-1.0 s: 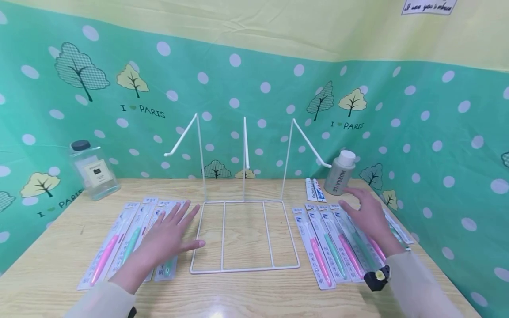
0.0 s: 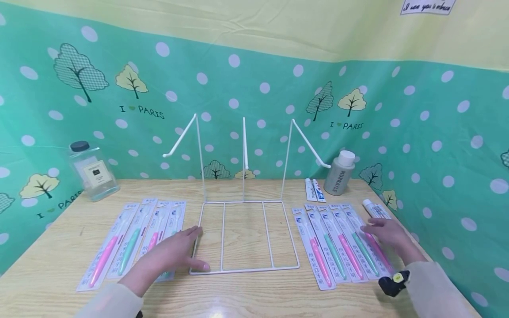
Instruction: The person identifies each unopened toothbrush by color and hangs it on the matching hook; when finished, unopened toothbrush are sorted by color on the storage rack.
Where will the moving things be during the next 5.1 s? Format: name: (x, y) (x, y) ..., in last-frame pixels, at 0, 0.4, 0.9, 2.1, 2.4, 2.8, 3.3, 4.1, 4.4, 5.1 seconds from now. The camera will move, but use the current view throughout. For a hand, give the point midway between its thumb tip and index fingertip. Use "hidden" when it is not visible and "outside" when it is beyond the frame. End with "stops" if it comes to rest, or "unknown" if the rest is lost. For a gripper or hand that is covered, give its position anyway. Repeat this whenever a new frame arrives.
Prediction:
packaged pink toothbrush: (369, 238) (369, 238) (369, 235) (353, 205) (350, 203) (346, 202) (328, 206) (306, 179) (299, 168) (293, 158)
right hand: (365, 225) (365, 232) (366, 233) (354, 206) (352, 209) (350, 213) (332, 213) (308, 180) (302, 168) (293, 157)

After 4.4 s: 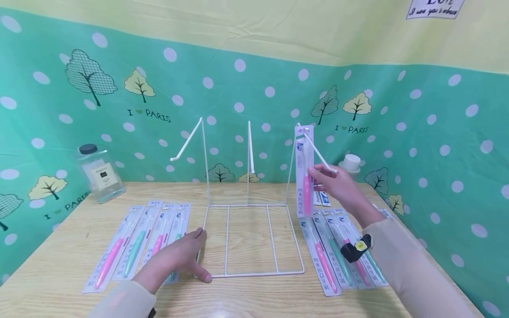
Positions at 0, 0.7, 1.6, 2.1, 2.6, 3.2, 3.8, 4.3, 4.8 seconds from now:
packaged pink toothbrush: (305, 171) (298, 161) (293, 154) stops
packaged green toothbrush: (364, 248) (364, 248) (364, 248) (364, 248) (364, 248) (364, 245) (364, 222) (330, 220) (301, 221)
right hand: (307, 171) (298, 161) (340, 179) (364, 213) (358, 239) (357, 241) (364, 226) (332, 228) (302, 233)

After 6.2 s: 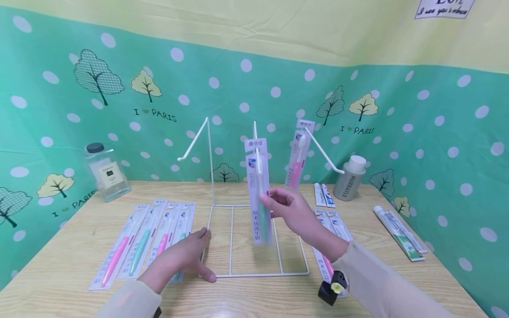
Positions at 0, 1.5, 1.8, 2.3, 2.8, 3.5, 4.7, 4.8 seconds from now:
packaged green toothbrush: (259, 192) (253, 158) stops
packaged pink toothbrush: (344, 233) (344, 233) (344, 233) (344, 233) (344, 233) (344, 233) (364, 248) (366, 249)
right hand: (257, 198) (251, 165) (259, 165) (284, 179) (334, 207) (353, 239) (352, 244) (354, 244)

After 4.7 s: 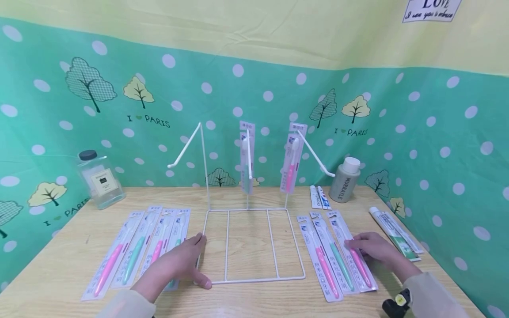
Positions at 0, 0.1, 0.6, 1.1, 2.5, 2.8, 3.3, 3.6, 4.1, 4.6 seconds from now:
packaged pink toothbrush: (352, 250) (354, 251) (360, 238) (362, 227) (322, 206) (309, 189) (297, 174) (296, 168) (294, 162) (294, 162)
right hand: (348, 246) (350, 246) (359, 235) (366, 227) (324, 207) (312, 190) (299, 171) (296, 168) (300, 169) (325, 191)

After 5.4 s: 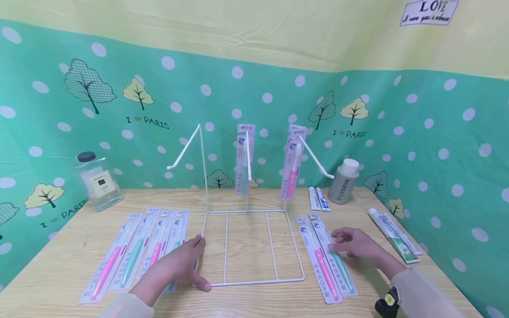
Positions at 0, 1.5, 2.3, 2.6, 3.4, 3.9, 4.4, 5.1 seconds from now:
packaged green toothbrush: (333, 254) (341, 235) (297, 229) (287, 219) (258, 218) (248, 187) (246, 173) (246, 167)
right hand: (329, 242) (337, 236) (299, 239) (290, 235) (258, 228) (245, 192) (242, 178) (242, 174)

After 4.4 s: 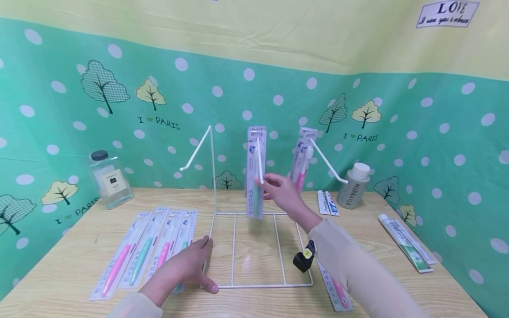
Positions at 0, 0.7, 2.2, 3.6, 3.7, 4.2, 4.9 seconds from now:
packaged pink toothbrush: (331, 275) (331, 275) (331, 275) (344, 265) (346, 262) (373, 244) (382, 235)
right hand: (251, 180) (251, 176) (335, 246) (333, 257) (336, 255) (360, 242) (354, 233)

